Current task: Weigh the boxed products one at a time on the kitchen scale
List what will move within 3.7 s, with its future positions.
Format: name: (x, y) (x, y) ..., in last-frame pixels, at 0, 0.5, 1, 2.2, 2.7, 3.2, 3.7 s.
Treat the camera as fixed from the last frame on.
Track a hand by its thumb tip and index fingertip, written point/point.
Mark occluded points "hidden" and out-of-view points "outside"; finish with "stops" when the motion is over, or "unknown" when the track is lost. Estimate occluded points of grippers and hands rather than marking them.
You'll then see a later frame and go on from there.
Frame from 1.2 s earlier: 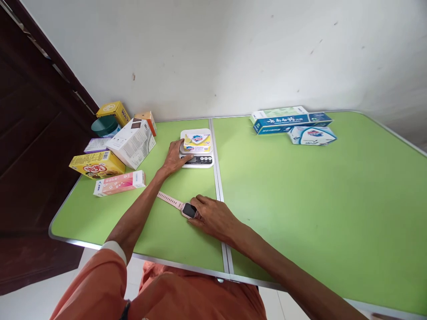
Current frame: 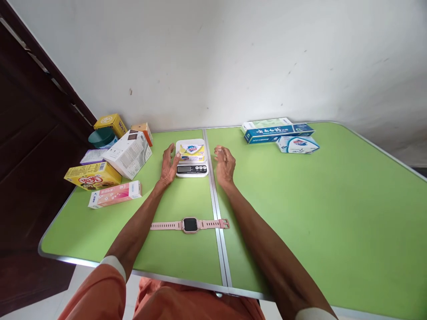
yellow and white soap box: (192, 151) (192, 151) (192, 151) (192, 149) (233, 146) (305, 140) (310, 134)
left hand: (180, 153)/(175, 143) (177, 154)/(177, 144) (176, 154)/(176, 144) (187, 158)/(182, 146) (222, 157)/(219, 144) (289, 150)/(285, 136) (298, 142)/(290, 131)
right hand: (218, 148)/(211, 145) (213, 149)/(207, 147) (212, 150)/(207, 148) (198, 155)/(200, 145) (241, 153)/(242, 140) (316, 145)/(315, 136) (321, 137)/(312, 136)

